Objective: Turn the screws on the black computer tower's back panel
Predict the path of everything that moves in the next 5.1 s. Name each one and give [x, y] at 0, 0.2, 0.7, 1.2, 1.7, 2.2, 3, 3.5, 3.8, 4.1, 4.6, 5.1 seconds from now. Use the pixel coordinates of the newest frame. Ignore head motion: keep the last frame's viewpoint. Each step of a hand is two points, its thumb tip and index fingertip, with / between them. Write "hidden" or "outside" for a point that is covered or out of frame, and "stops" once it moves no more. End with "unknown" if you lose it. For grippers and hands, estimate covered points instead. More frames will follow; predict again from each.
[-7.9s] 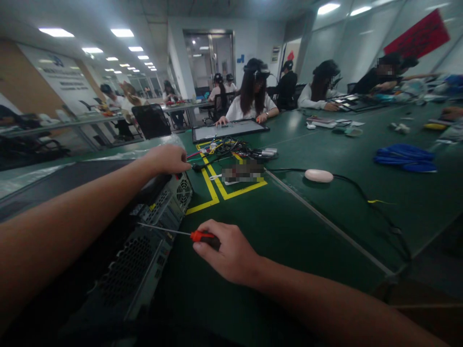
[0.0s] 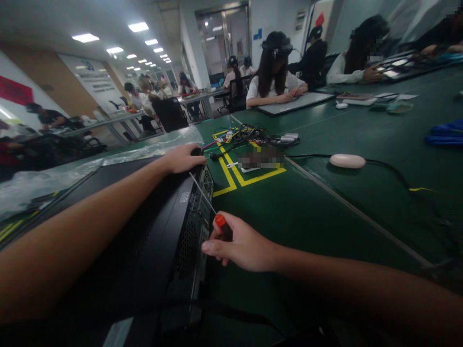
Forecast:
red and black screwdriver: [219, 220] [203, 225] [198, 222] [199, 220] [199, 219] [201, 222] [227, 208] [235, 204] [235, 207] [239, 203] [234, 207] [228, 215]
left hand: [205, 161]/[202, 155] [206, 161]/[202, 155] [204, 160]/[205, 159] [202, 161]/[206, 158] [202, 161]/[208, 152] [201, 159]/[204, 157] [198, 154]/[202, 153] stops
right hand: [196, 255]/[216, 237] [179, 263]/[202, 242] [172, 261]/[194, 239] [169, 255]/[194, 238] [170, 253]/[193, 237] [173, 254]/[194, 233] [226, 212]/[225, 213] [235, 211]/[236, 206] [236, 214]/[236, 208] [239, 210]/[238, 206] [230, 214]/[231, 208] [224, 224]/[229, 214]

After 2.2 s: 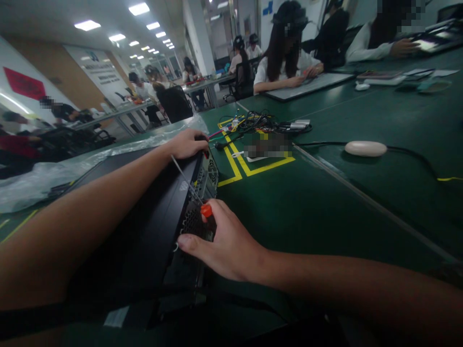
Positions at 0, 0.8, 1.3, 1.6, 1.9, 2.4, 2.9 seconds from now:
red and black screwdriver: [206, 209] [233, 197] [242, 193] [242, 195] [245, 192] [240, 196] [234, 204]
right hand: [178, 239]/[200, 220] [231, 200]/[231, 202] [241, 200]/[243, 195] [242, 202]/[243, 197] [245, 199]/[245, 194] [236, 203]/[238, 197] [230, 212]/[235, 203]

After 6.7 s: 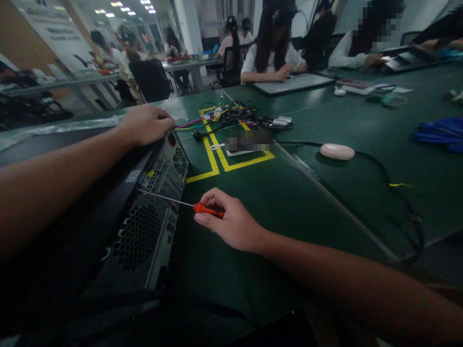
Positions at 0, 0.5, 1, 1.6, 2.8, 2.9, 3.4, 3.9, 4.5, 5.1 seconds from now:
right hand: [194, 217]/[199, 208] [194, 216]/[196, 212] [193, 225]/[200, 212] [195, 218]/[198, 208] [197, 218]/[203, 208] [197, 216]/[203, 208] [195, 216]/[203, 207] [196, 215]/[202, 207] [196, 212]/[197, 209] [199, 205]/[198, 218]

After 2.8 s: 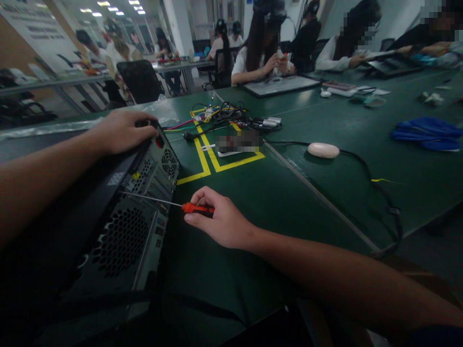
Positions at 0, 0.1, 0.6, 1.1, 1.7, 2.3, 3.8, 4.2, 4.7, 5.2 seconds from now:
right hand: [185, 219]/[192, 208] [185, 217]/[192, 209] [184, 217]/[192, 208] [184, 216]/[191, 208] [184, 213]/[186, 209] [186, 205]/[187, 219] [181, 219]/[189, 211] [182, 215]/[184, 213] [180, 223]/[188, 210] [182, 219]/[189, 210]

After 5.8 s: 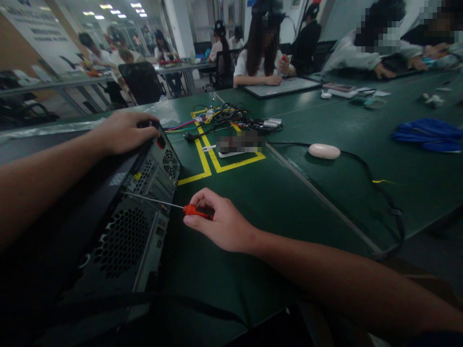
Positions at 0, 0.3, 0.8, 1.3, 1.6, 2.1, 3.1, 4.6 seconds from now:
right hand: [184, 221]/[189, 210] [184, 220]/[190, 211] [184, 221]/[190, 212] [185, 210]/[182, 220] [179, 231]/[192, 213] [183, 222]/[191, 214] [183, 223]/[191, 213] [186, 207]/[186, 220]

